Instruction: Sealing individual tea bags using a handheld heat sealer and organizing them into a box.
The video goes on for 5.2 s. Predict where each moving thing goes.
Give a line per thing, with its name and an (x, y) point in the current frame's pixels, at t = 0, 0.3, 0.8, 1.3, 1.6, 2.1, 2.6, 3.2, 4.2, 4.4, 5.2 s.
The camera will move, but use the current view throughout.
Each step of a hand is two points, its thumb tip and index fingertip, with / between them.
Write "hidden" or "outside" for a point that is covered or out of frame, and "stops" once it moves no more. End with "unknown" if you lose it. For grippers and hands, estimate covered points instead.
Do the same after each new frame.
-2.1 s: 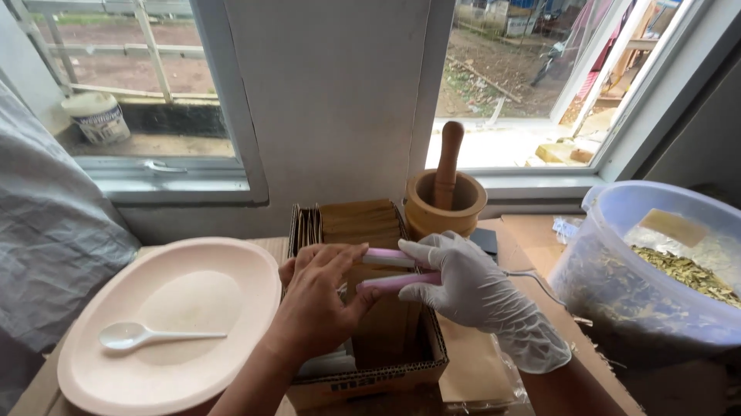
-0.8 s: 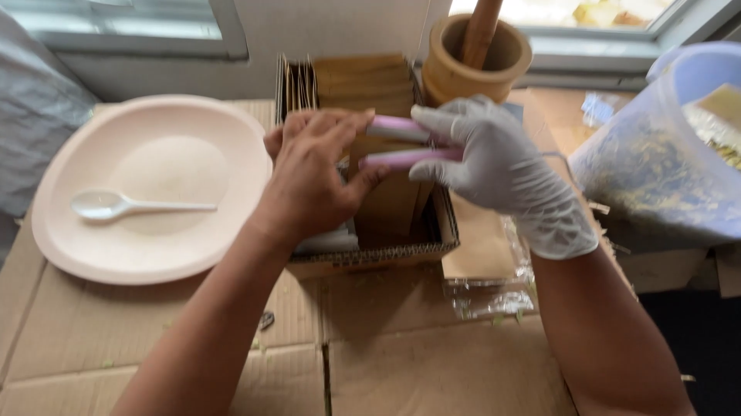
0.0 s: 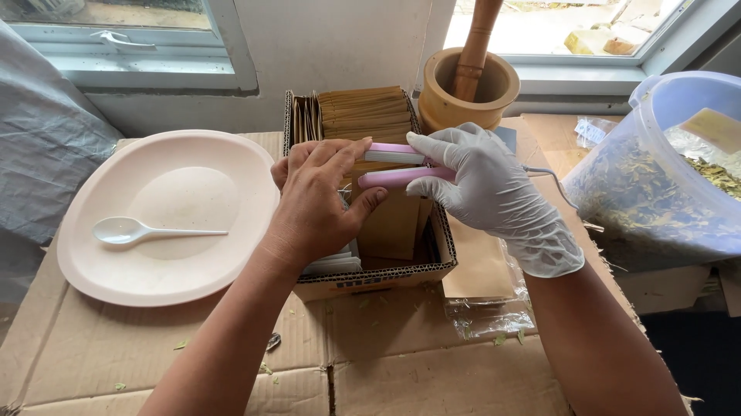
pink handheld heat sealer: (412, 166) (414, 165) (414, 164) (418, 156) (458, 147) (540, 153) (527, 175) (536, 180) (549, 203) stops
brown paper pouch: (389, 223) (389, 223) (389, 223) (389, 223) (389, 223) (389, 223) (389, 223) (389, 223) (389, 223) (387, 217) (386, 193)
left hand: (382, 191)/(370, 141) (382, 193)/(369, 142) (380, 191)/(367, 140) (381, 193)/(363, 127) (404, 180)/(391, 114) (490, 173)/(492, 129) (513, 223)/(503, 181) (527, 232)/(494, 193) (390, 192)/(386, 147) (354, 199)/(349, 164) (361, 202)/(354, 180)
right hand: (410, 187)/(408, 137) (410, 184)/(410, 141) (410, 184)/(408, 140) (410, 176)/(410, 127) (436, 170)/(442, 112) (509, 181)/(520, 141) (506, 204)/(502, 182) (514, 197)/(508, 172) (433, 188)/(422, 151) (399, 198)/(386, 163) (392, 169)/(382, 144)

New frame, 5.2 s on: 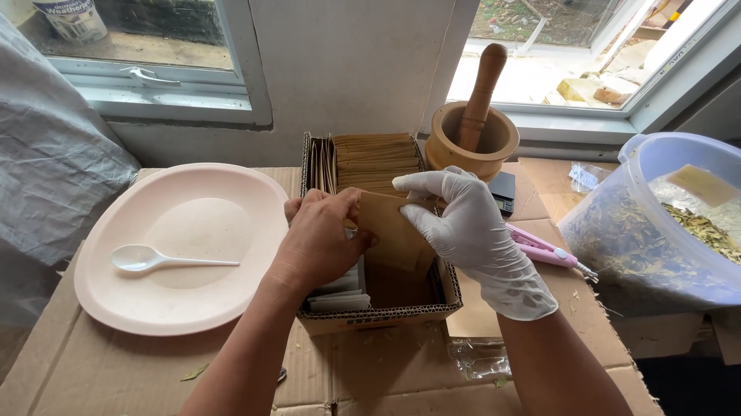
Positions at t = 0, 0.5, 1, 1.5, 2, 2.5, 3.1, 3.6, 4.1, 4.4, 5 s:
brown paper pouch: (394, 231) (401, 234) (390, 240) (392, 240) (385, 243) (381, 240) (385, 239) (383, 242) (383, 244) stops
left hand: (369, 238)/(363, 217) (380, 231)/(380, 214) (370, 235)/(371, 222) (370, 230)/(379, 222) (367, 231)/(379, 209) (367, 256)/(364, 217) (370, 246)/(362, 233) (361, 239)/(345, 235) (370, 240)/(350, 232) (373, 240)/(356, 230) (370, 244)/(368, 243)
right hand: (401, 210)/(393, 187) (428, 232)/(405, 198) (406, 242)/(387, 213) (407, 251)/(379, 188) (401, 253)/(405, 234) (405, 250)/(408, 224) (407, 246)/(408, 225) (406, 241)/(408, 223) (408, 244)/(410, 223) (404, 251)/(413, 224) (403, 237)/(408, 216)

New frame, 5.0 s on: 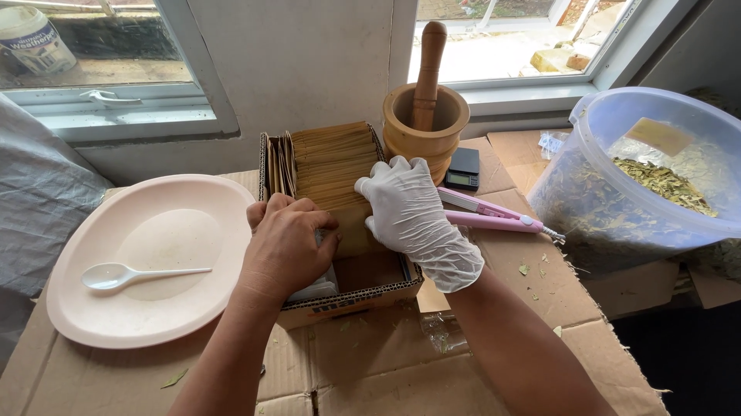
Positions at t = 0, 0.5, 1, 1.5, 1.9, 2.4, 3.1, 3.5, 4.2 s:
brown paper pouch: (432, 299) (432, 299) (432, 299) (432, 299) (432, 299) (465, 282) (465, 267) (468, 245) (466, 233)
left hand: (335, 233)/(333, 232) (341, 222)/(342, 207) (383, 242)/(350, 168) (423, 241)/(411, 235) (459, 299)/(441, 235) (458, 265)/(443, 223) (455, 290)/(439, 206) (467, 279)/(444, 188) (442, 212)/(444, 201)
right hand: (369, 222)/(372, 201) (359, 232)/(357, 200) (367, 243)/(352, 176) (453, 203)/(460, 211) (462, 232)/(457, 213) (457, 257)/(448, 233) (456, 238)/(439, 207) (462, 223)/(462, 179) (457, 222)/(460, 183)

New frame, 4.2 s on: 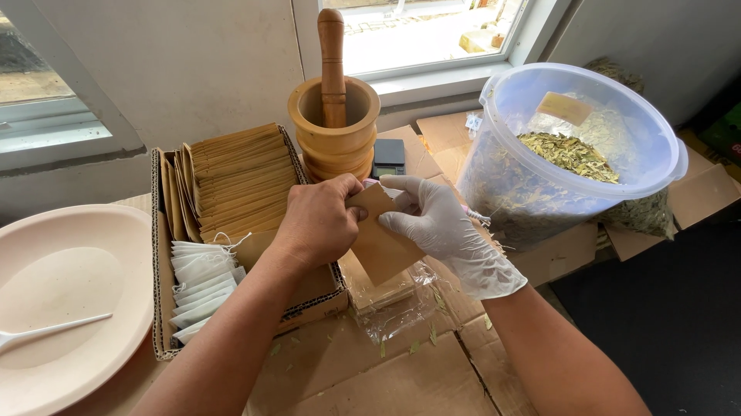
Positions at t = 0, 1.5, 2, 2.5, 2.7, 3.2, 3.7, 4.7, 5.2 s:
brown paper pouch: (383, 235) (330, 304) stops
white tea bag with string: (201, 251) (201, 251) (201, 251) (201, 265) (193, 265) (224, 259) (208, 229) (238, 252) (240, 259)
left hand: (364, 214)/(365, 202) (250, 263)/(244, 243) (197, 287)/(201, 286) (202, 295)/(199, 269) (204, 287)/(199, 259) (231, 255)/(233, 254) (222, 252)/(214, 242) (237, 249)/(227, 223) (245, 252)/(235, 228)
right hand: (379, 223)/(378, 181) (320, 235)/(302, 209) (248, 277)/(252, 272) (243, 276)/(241, 264) (230, 260)/(228, 253) (249, 242)/(235, 226) (228, 237)/(222, 207) (257, 241)/(223, 211) (267, 234)/(230, 214)

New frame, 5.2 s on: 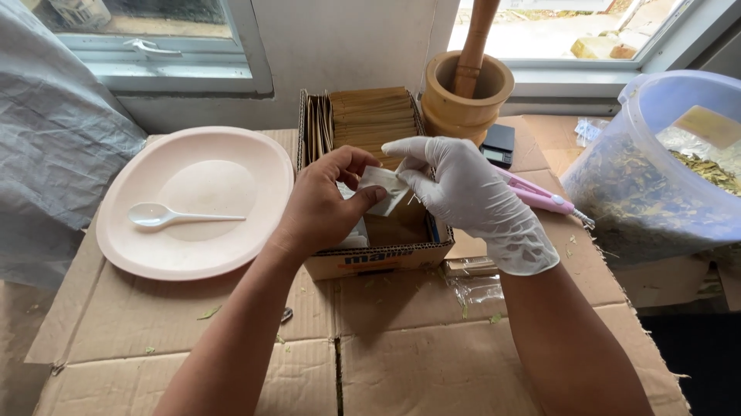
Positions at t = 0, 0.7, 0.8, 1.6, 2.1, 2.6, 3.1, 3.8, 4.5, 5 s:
white tea bag with string: (383, 191) (384, 192) (384, 195) (384, 202) (385, 193) (390, 203) stops
left hand: (382, 188)/(378, 165) (383, 184)/(380, 169) (382, 183)/(381, 168) (381, 192)/(381, 176) (382, 199)/(378, 167) (378, 201)/(374, 181) (372, 199)/(375, 190) stops
right hand: (404, 177)/(380, 151) (394, 183)/(375, 150) (393, 184)/(374, 151) (387, 196)/(365, 159) (392, 186)/(375, 157) (397, 191)/(375, 164) (399, 194)/(380, 169) (397, 192)/(389, 166) (397, 195)/(389, 155) (398, 196)/(388, 156)

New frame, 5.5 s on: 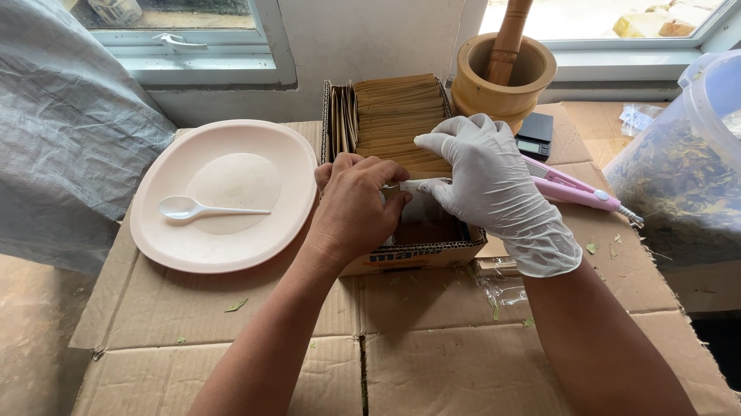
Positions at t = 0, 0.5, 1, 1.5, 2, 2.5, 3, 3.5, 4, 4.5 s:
pink handheld heat sealer: (565, 188) (565, 188) (565, 188) (565, 188) (565, 188) (565, 188) (565, 188) (565, 188) (561, 173) (575, 181)
white tea bag with string: (421, 201) (422, 201) (421, 200) (422, 200) (431, 202) (431, 200) (427, 199) (437, 201) (404, 194) (404, 194)
left hand: (405, 197)/(403, 184) (405, 198)/(403, 185) (406, 197)/(405, 184) (405, 198)/(403, 183) (424, 177)/(425, 159) (430, 192)/(430, 173) (424, 200)/(422, 182) (437, 183)/(437, 168) (523, 186)/(523, 174) (543, 205)/(557, 163)
right hand: (425, 191)/(417, 149) (425, 192)/(418, 149) (425, 192)/(417, 149) (425, 191)/(419, 148) (461, 184)/(459, 134) (452, 192)/(448, 149) (440, 193)/(431, 161) (457, 191)/(452, 153) (544, 190)/(542, 158) (572, 198)/(573, 161)

